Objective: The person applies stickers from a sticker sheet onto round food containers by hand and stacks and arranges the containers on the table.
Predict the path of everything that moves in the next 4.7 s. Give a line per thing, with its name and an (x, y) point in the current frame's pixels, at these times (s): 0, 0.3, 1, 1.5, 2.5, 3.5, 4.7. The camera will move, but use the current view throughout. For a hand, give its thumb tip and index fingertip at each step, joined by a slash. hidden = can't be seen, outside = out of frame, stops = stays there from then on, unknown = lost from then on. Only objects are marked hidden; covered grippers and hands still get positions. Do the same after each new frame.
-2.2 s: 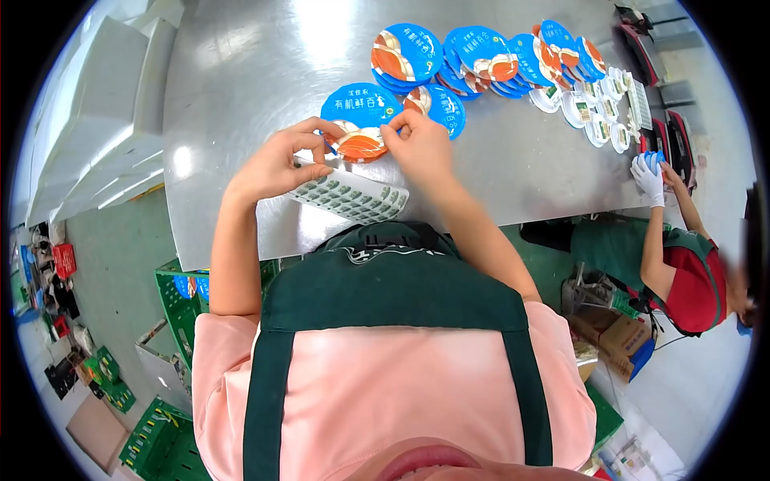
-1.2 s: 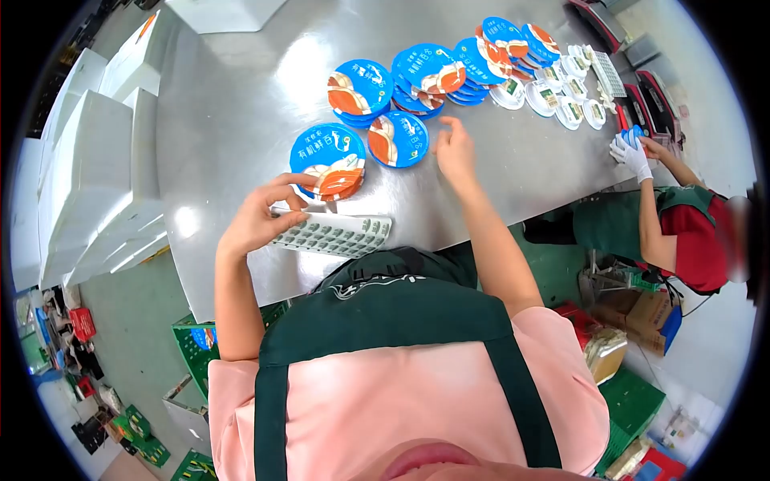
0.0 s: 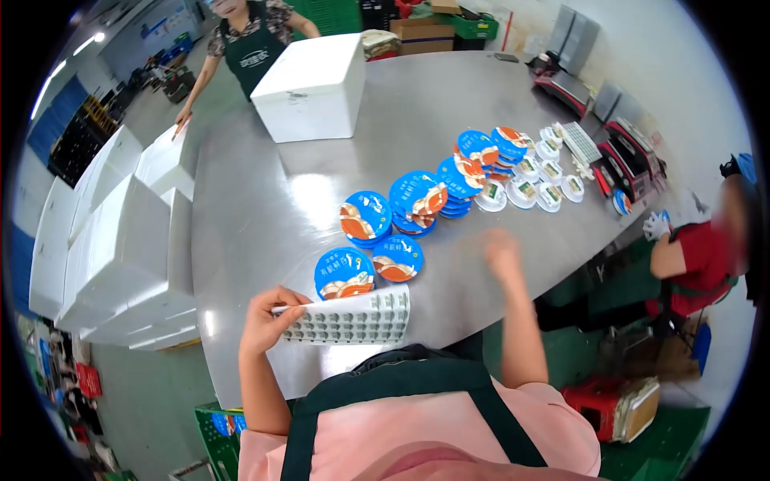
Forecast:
white sheet of green stickers: (346, 319) (347, 279) (361, 279) (364, 300) (324, 314) (308, 332) (297, 343)
round blue-lidded food container: (397, 257) (397, 257) (397, 257) (397, 257) (397, 257) (410, 255) (340, 272)
left hand: (306, 313)/(298, 312) (294, 267)/(288, 269) (323, 258)/(313, 260) (321, 266)/(311, 270) (277, 302)/(270, 306) (267, 321)/(261, 323) (270, 327)/(267, 329)
right hand: (491, 241)/(487, 231) (707, 290)/(716, 279) (409, 262)/(408, 245) (433, 244)/(436, 242) (432, 254)/(439, 249) (430, 255)/(434, 253) (365, 73)/(361, 38)

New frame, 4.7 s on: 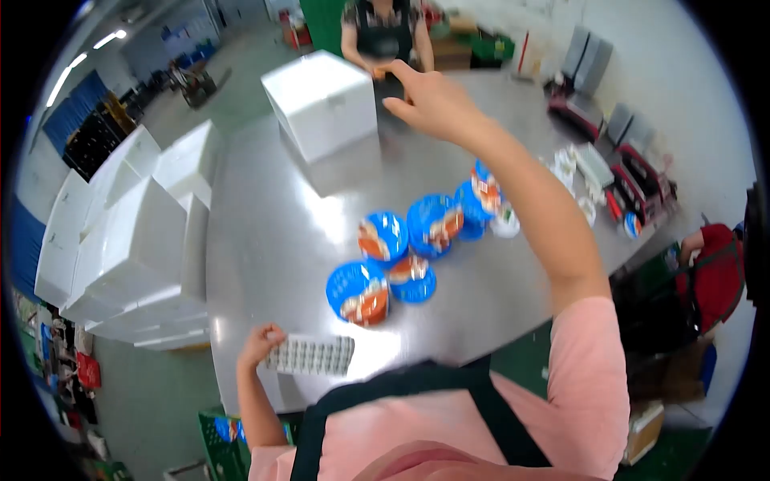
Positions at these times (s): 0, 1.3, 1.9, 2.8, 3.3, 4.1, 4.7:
white sheet of green stickers: (308, 355) (313, 358) (326, 355) (362, 325) (363, 329) (339, 348) (333, 345)
round blue-lidded food container: (413, 279) (413, 279) (442, 297) (438, 295) (438, 295) (438, 295) (440, 303)
left hand: (282, 337)/(280, 340) (278, 342)/(272, 342) (284, 331)/(279, 329) (328, 302)/(319, 304) (327, 305)/(320, 306) (295, 329)/(287, 330) (289, 331)/(281, 334)
right hand: (391, 98)/(388, 62) (473, 280)/(478, 282) (454, 294)/(458, 285) (414, 319)/(411, 307) (410, 324)/(413, 317) (449, 303)/(455, 303) (452, 299)/(460, 302)

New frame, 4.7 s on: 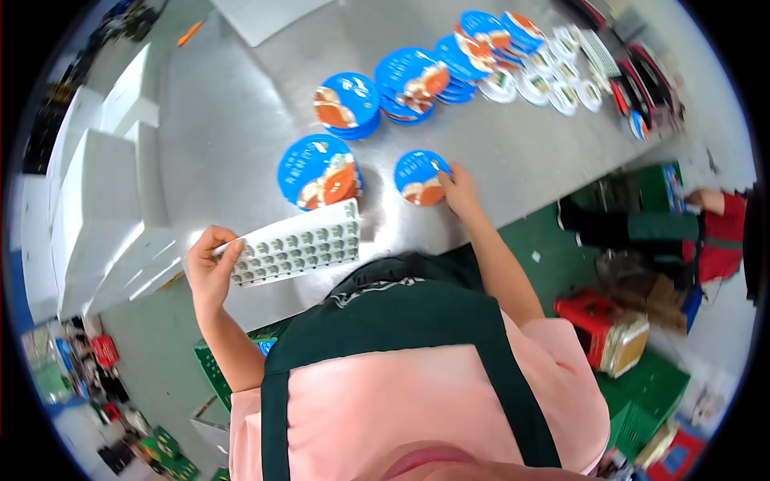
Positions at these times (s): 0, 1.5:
round blue-lidded food container: (422, 178) (313, 159)
right hand: (437, 172)/(446, 175) (355, 228)/(349, 211)

